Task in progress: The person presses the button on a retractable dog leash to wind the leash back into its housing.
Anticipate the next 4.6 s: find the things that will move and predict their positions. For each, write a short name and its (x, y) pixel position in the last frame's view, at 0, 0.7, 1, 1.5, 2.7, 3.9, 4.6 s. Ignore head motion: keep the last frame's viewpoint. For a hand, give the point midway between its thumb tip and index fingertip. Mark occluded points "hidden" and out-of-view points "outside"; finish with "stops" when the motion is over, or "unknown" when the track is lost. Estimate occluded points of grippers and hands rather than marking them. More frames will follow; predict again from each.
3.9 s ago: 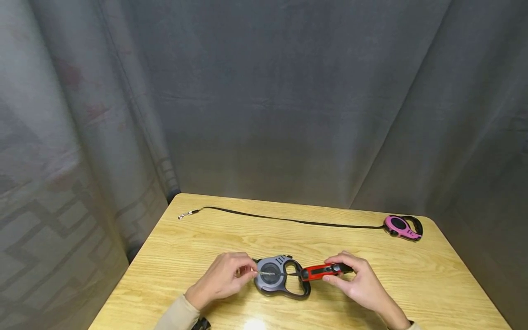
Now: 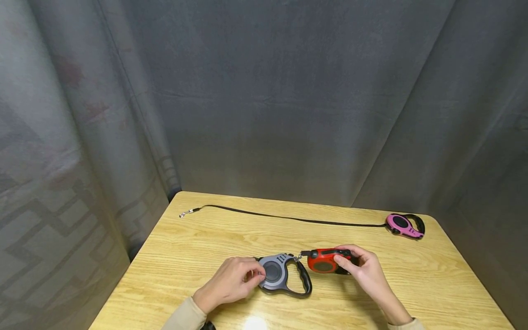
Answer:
red retractable dog leash: (332, 260) (335, 262) (338, 259) (340, 258) (338, 274) stops
left hand: (267, 282) (266, 282) (266, 282) (265, 282) (265, 280) (244, 261) (210, 245)
right hand: (339, 256) (341, 255) (344, 251) (350, 251) (344, 260) (361, 253) (389, 247)

